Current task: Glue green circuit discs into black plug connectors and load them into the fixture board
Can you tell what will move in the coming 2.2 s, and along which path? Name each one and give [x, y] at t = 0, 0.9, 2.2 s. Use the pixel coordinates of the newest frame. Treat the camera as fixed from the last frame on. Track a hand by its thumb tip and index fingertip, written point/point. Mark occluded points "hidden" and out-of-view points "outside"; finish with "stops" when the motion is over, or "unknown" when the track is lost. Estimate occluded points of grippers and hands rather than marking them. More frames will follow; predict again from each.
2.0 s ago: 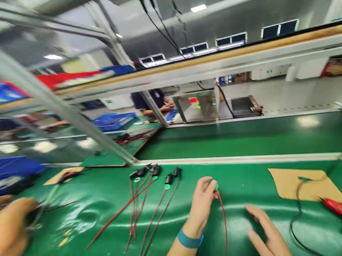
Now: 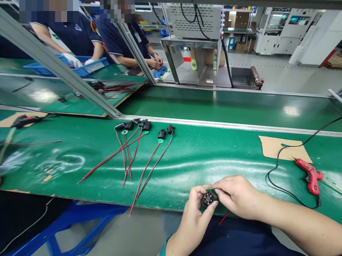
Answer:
black plug connector with green disc and red wire: [208, 198] [207, 198] [209, 206]
left hand: [214, 201]/[210, 194] [207, 203]/[210, 190] [213, 214]/[209, 200]
right hand: [217, 191]/[210, 194] [218, 200]/[210, 198] [218, 203]/[215, 211]

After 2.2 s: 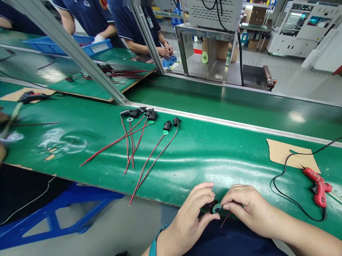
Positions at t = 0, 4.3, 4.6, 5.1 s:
black plug connector with green disc and red wire: [213, 207] [206, 181] [213, 187] [220, 194]
red hot glue gun: [319, 184] [332, 163] [287, 176] [250, 191]
left hand: [217, 215]/[215, 202] [207, 171]/[205, 173] [213, 177]/[213, 180] [218, 182]/[219, 186]
right hand: [223, 205]/[220, 213] [324, 169]/[313, 169] [284, 186]/[273, 184] [253, 205]/[243, 197]

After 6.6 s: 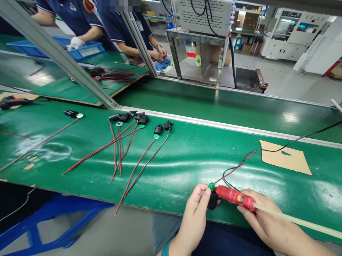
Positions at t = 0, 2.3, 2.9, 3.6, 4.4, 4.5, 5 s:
black plug connector with green disc and red wire: [212, 199] [208, 207] [201, 203] [202, 208] [199, 207] [199, 207] [200, 210]
red hot glue gun: [236, 198] [319, 196] stops
left hand: [210, 188]/[212, 196] [206, 198]/[211, 202] [195, 205]/[204, 193] [200, 210]/[206, 199] [199, 204]/[202, 199] [198, 204]/[201, 198] [199, 211]/[202, 198]

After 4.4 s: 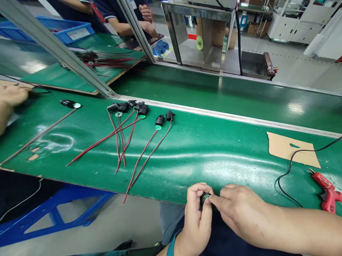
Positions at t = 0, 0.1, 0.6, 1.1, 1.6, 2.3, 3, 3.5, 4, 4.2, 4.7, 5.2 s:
black plug connector with green disc and red wire: [205, 199] [205, 199] [207, 202] [208, 205] [212, 202] [214, 201] [217, 202] [219, 197] [216, 194] [207, 201] [204, 205] [205, 199]
left hand: [205, 196]/[209, 191] [205, 196]/[208, 191] [206, 203]/[209, 191] [208, 205]/[209, 191] [214, 199]/[213, 183] [216, 200]/[216, 183] [209, 197]/[217, 184] [174, 186]/[175, 199] [154, 211]/[166, 211] [190, 206]/[198, 185] [188, 202]/[202, 191] [201, 208]/[195, 228]
right hand: [217, 209]/[211, 207] [217, 206]/[212, 206] [218, 208]/[215, 209] [222, 207]/[220, 209] [222, 209]/[219, 208] [225, 205]/[224, 211] [219, 205]/[218, 205] [222, 203]/[220, 201] [218, 202]/[217, 198] [211, 209]/[212, 207] [206, 211]/[207, 211] [208, 205]/[209, 210]

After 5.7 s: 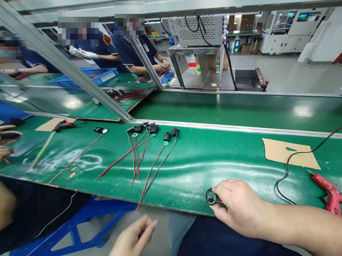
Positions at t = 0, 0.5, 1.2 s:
black plug connector with green disc and red wire: [211, 197] [201, 206] [196, 210]
right hand: [214, 203]/[215, 204] [206, 212]/[205, 210] [201, 217]/[194, 220]

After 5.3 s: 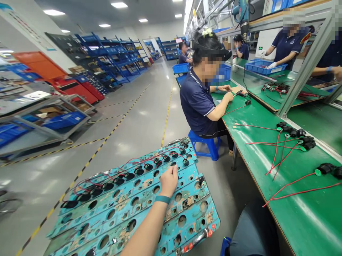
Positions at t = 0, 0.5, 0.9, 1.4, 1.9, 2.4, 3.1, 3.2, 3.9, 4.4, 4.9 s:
black plug connector with green disc and red wire: [338, 172] [338, 172] [338, 172] outside outside outside outside outside hidden hidden hidden
left hand: [178, 166]/[176, 166] [189, 165]/[187, 164] unknown

